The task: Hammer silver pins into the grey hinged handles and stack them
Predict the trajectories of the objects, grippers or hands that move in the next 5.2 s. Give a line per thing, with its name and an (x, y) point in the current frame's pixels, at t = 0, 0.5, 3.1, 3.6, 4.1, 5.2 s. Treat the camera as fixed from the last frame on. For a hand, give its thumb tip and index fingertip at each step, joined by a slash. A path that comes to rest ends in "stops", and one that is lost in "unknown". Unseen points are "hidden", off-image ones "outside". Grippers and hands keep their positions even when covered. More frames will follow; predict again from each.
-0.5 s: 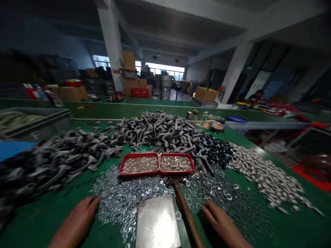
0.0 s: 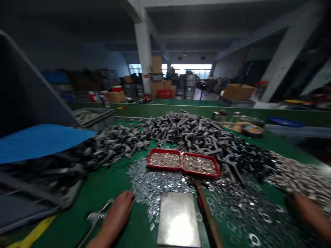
grey handle with spring: hidden hidden hidden hidden (153, 221) outside
left hand: (131, 203)/(134, 201) (133, 195)/(137, 191) unknown

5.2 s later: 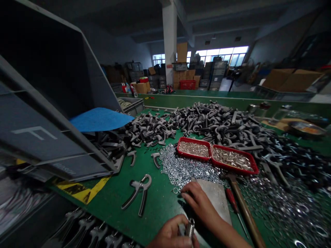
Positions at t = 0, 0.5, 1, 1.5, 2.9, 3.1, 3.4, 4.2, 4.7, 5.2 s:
grey handle with spring: (187, 234) (164, 197) (176, 192) (197, 196) (169, 183) (180, 186) (192, 192) (199, 202) (198, 204) (206, 208)
bolt with black knob: hidden hidden hidden hidden (184, 166) (192, 181) (203, 194) (204, 205) (202, 208) (209, 212)
left hand: (189, 236)/(191, 234) (168, 185)/(168, 187) (182, 184)/(184, 192) (199, 188)/(199, 190) (167, 172)/(172, 175) (178, 175)/(184, 178) (191, 181)/(195, 187) (203, 195)/(203, 200) (201, 195)/(200, 202) (204, 197)/(208, 199)
right hand: (183, 195)/(181, 197) (178, 188)/(173, 191) (197, 190)/(192, 193) (205, 194)/(203, 196) (182, 161)/(181, 159) (198, 180)/(197, 177) (207, 199)/(203, 195) (208, 198)/(205, 216) (202, 215)/(204, 216) (213, 205)/(207, 225)

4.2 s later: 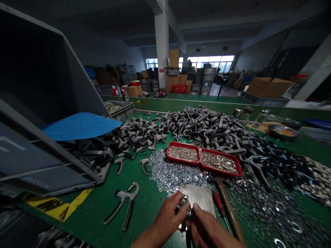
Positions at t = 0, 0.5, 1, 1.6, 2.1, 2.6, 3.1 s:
wooden-handled claw hammer: (228, 208) (228, 208) (228, 208) (228, 208) (228, 205) (232, 214) (230, 220)
grey handle with spring: (185, 210) (184, 212) (191, 216) (202, 204) (193, 203) stops
bolt with black knob: (190, 214) (188, 216) (195, 220) (198, 217) (200, 214) stops
left hand: (189, 203)/(189, 207) (187, 202)/(186, 210) (190, 204)/(194, 206) (201, 205)/(202, 203) (211, 161)/(209, 157) (212, 160)/(210, 156) (195, 193)/(196, 196)
right hand: (193, 206)/(191, 224) (187, 225)/(190, 225) (198, 213)/(193, 235) (208, 213)/(208, 219) (234, 213)/(229, 215) (228, 198)/(225, 196) (238, 227)/(230, 225)

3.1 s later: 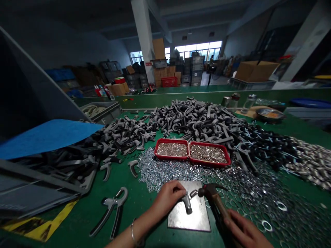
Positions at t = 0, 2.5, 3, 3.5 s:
wooden-handled claw hammer: (221, 209) (221, 199) stops
grey handle with spring: (184, 199) hidden hidden (205, 232)
grey handle with curved hook: hidden hidden (161, 136) outside
left hand: (183, 189)/(184, 192) (168, 134)/(166, 131) (165, 136)/(165, 137) outside

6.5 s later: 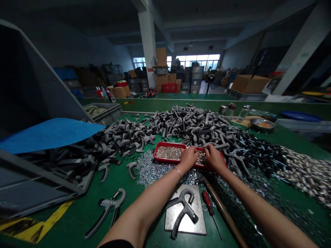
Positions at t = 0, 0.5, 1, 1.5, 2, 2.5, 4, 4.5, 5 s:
wooden-handled claw hammer: (221, 209) (221, 209) (221, 209) (221, 209) (221, 209) (221, 209) (214, 209) (213, 211) (236, 203)
grey handle with spring: (184, 212) (184, 212) (184, 212) (184, 212) (184, 212) (184, 212) (188, 210) (186, 211) (180, 200)
grey handle with curved hook: (177, 200) (177, 200) (177, 200) (177, 200) (177, 200) (177, 200) (182, 195) (181, 197) (192, 207)
red-handled screwdriver: (209, 206) (209, 206) (209, 206) (209, 206) (209, 206) (209, 206) (209, 206) (209, 206) (207, 200)
left hand: (197, 152)/(196, 153) (198, 152)/(197, 153) (158, 182)/(160, 180) (145, 235)/(149, 232) unknown
right hand: (202, 148)/(203, 148) (200, 193)/(200, 196) (209, 198)/(206, 193) (206, 205)/(204, 201) (205, 208)/(202, 209) (198, 193)/(198, 196) (213, 209)/(207, 204) (209, 207)/(205, 212) (208, 201)/(210, 204)

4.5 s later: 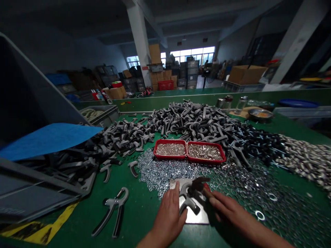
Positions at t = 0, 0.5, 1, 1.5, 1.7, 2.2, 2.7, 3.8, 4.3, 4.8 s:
wooden-handled claw hammer: (214, 201) (237, 193) (237, 193) (237, 193) (237, 193) (237, 193) (237, 193) (237, 193) hidden hidden
grey handle with spring: (188, 203) (182, 193) (181, 196) (181, 196) (181, 195) (181, 197) (181, 196) (182, 198) hidden hidden
grey handle with curved hook: (183, 191) (194, 199) (194, 204) (194, 204) (194, 205) (193, 204) (194, 204) (192, 201) hidden hidden
red-handled screwdriver: (207, 188) (208, 191) (195, 179) (193, 178) (193, 179) (191, 170) (196, 180) (194, 185) hidden hidden
left hand: (184, 206)/(179, 181) (181, 201)/(180, 184) (181, 204)/(182, 191) (182, 204)/(181, 191) (181, 204)/(181, 190) (183, 203)/(182, 190) (183, 204)/(181, 191) (182, 204)/(181, 192) (165, 148)/(169, 149) unknown
right hand: (210, 198)/(207, 202) (210, 193)/(212, 195) (196, 175)/(196, 177) (191, 178)/(191, 179) (189, 180)/(189, 182) (189, 165)/(189, 174) (194, 179)/(193, 181) (190, 184)/(188, 187) (193, 156)/(190, 157) (180, 150)/(178, 149)

